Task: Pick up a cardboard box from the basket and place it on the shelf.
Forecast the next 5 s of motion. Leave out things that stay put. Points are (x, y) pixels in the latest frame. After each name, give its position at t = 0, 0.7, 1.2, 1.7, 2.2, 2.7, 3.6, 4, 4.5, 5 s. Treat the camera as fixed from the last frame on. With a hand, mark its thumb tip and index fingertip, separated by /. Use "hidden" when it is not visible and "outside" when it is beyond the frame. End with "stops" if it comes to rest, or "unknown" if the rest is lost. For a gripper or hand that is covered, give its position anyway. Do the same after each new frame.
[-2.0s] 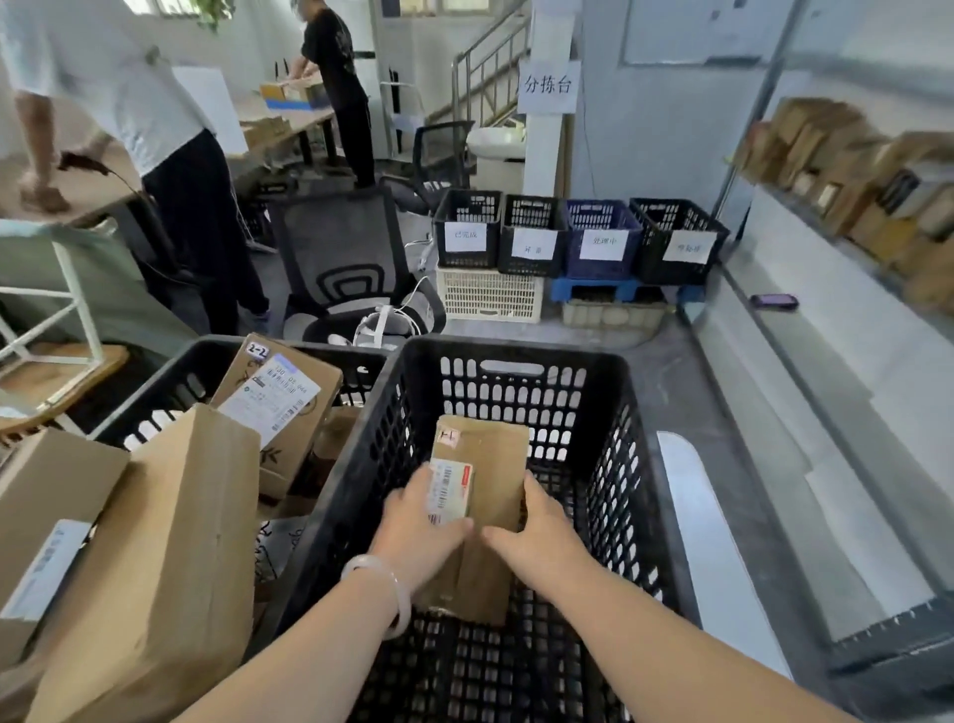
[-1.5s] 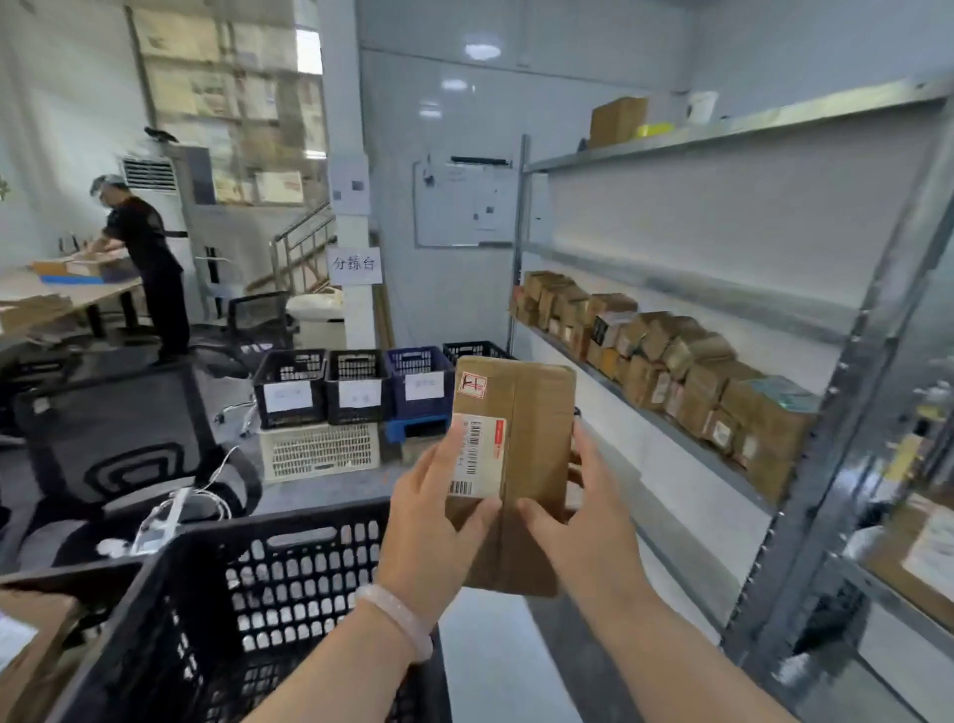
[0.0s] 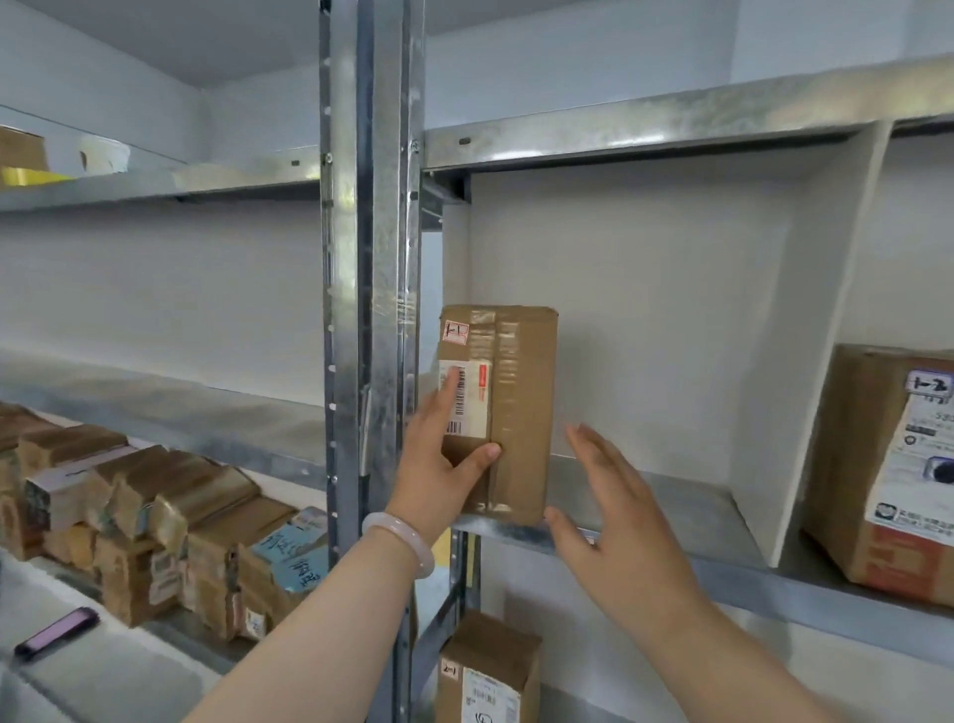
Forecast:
tall taped cardboard box marked 1-1: (498, 413) (488, 404) (523, 429) stops
left hand: (495, 443)/(458, 366) (490, 436)/(450, 364) (457, 533)/(422, 457) unknown
right hand: (545, 509)/(564, 426) (505, 496)/(524, 420) (484, 599)/(488, 497) unknown

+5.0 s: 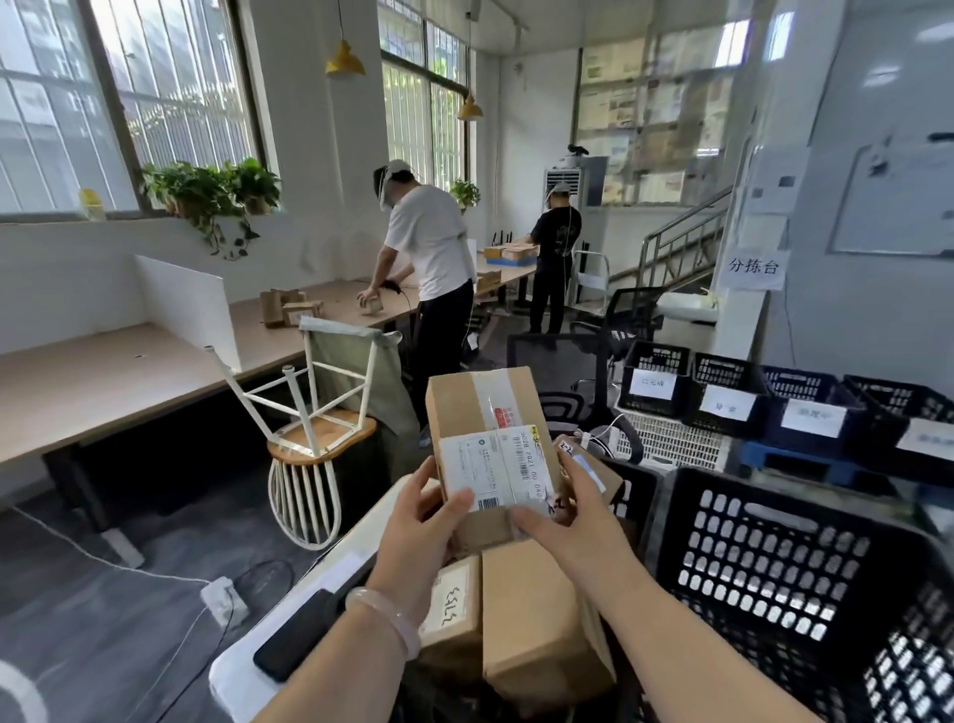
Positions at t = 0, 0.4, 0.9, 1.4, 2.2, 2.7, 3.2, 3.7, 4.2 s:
small cardboard box with red-and-white tape marked 2-4: (493, 455) (509, 478) (495, 533) (587, 507) hidden hidden hidden hidden hidden
left hand: (472, 488)/(445, 455) (484, 484)/(403, 431) (494, 544)/(482, 437) (575, 487)/(549, 430) unknown
right hand: (503, 507)/(546, 450) (555, 487)/(603, 435) (519, 476)/(540, 400) (588, 552)/(669, 456) unknown

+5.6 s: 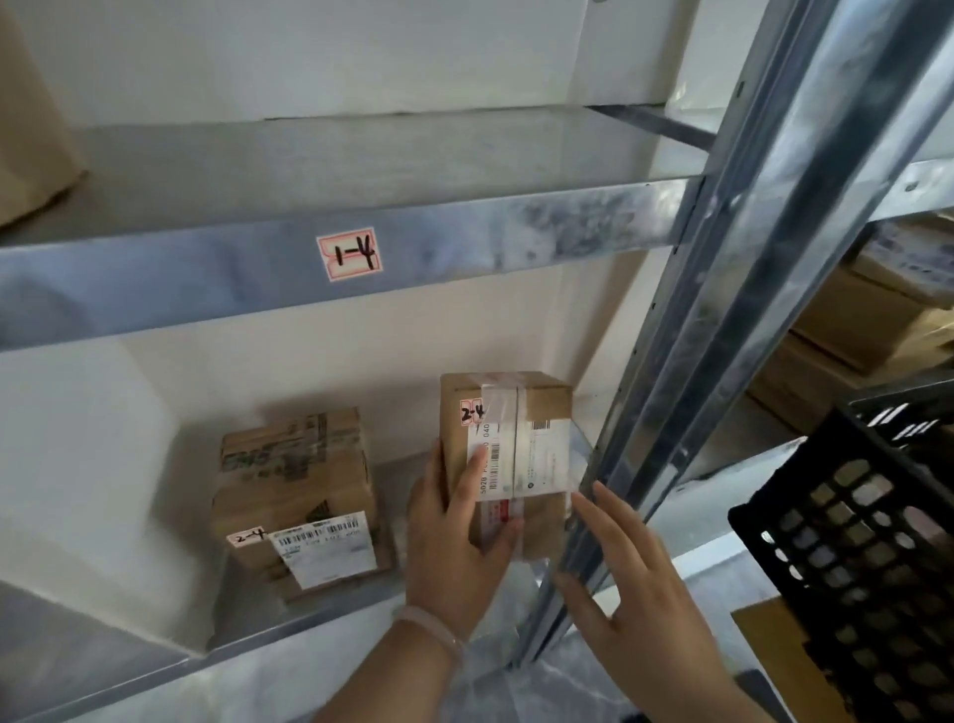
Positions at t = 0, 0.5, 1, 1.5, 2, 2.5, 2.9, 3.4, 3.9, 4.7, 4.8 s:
small cardboard box with red-and-white tape marked 2-4: (507, 462) (504, 451) (504, 449) (484, 479) stops
left hand: (519, 512)/(475, 439) (520, 514)/(425, 453) (509, 505)/(435, 452) (462, 610)/(417, 540) outside unknown
right hand: (549, 581)/(571, 495) (559, 587)/(568, 507) (548, 590)/(551, 507) (475, 653)/(471, 551) unknown

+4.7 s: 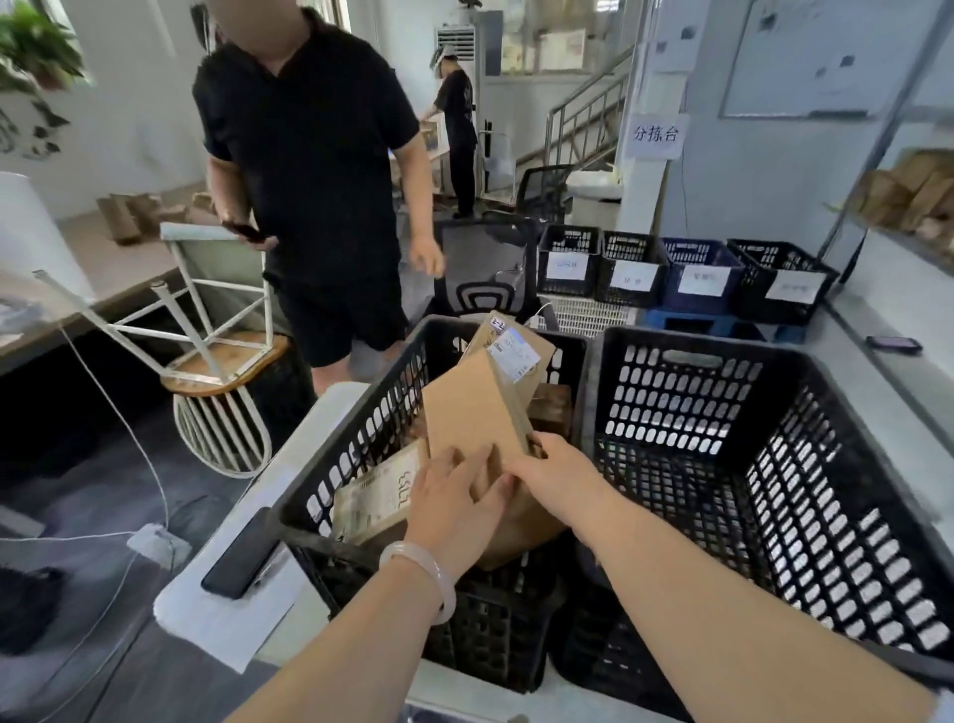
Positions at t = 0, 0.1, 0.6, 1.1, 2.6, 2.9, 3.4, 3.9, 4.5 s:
long cardboard box marked 2-3 and 7022: (484, 440) (492, 431) (655, 372) (831, 375) outside hidden hidden hidden hidden
left hand: (507, 469)/(490, 437) (515, 465)/(498, 430) (629, 382)/(617, 364) (842, 442)/(708, 350) outside unknown
right hand: (505, 456)/(523, 429) (513, 452)/(531, 419) (687, 379)/(706, 325) (847, 448)/(859, 371) outside unknown

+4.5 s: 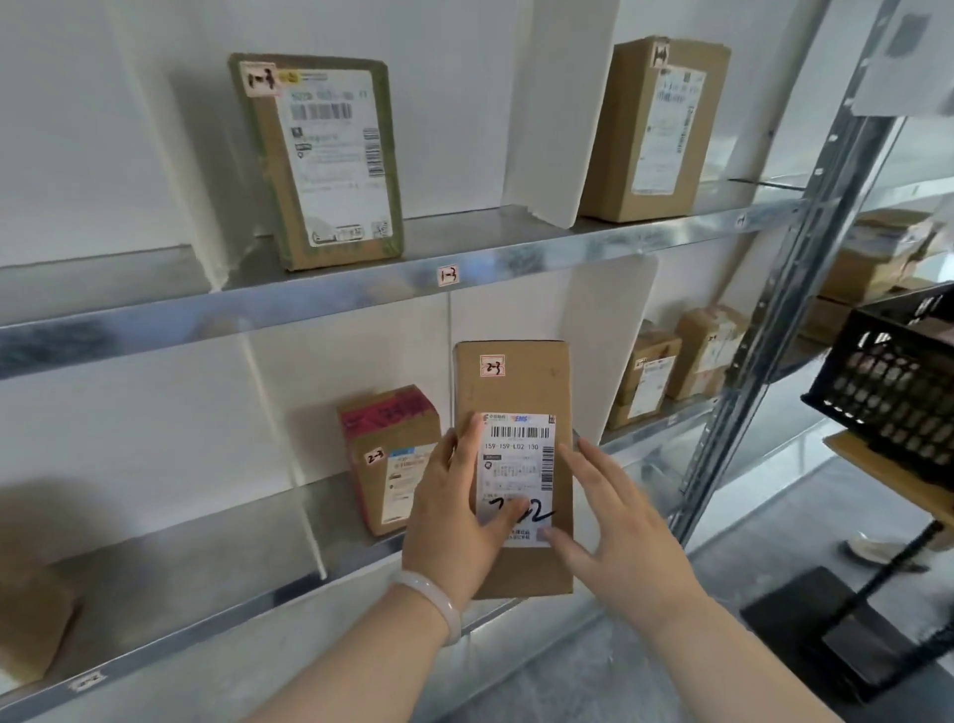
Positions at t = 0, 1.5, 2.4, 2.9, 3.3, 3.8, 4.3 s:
long cardboard box marked 2-3 and 7022: (514, 468) (531, 379) (508, 486) stops
left hand: (531, 494)/(479, 414) (533, 431)/(485, 400) outside unknown
right hand: (541, 531)/(562, 443) (573, 447)/(561, 410) outside unknown

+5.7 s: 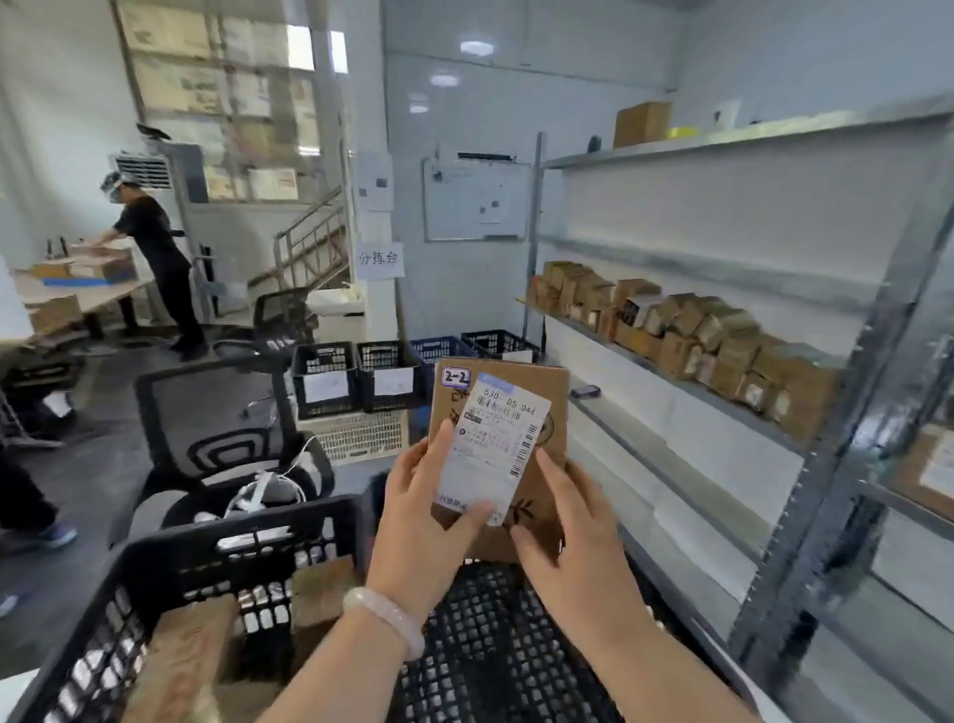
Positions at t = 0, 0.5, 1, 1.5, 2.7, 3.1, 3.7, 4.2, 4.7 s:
printed cardboard box with slanted label marked 2-2: (498, 458) outside outside outside outside outside outside outside outside
left hand: (487, 507)/(451, 427) outside outside outside outside outside outside outside outside
right hand: (511, 526)/(534, 450) outside outside outside outside outside outside outside outside

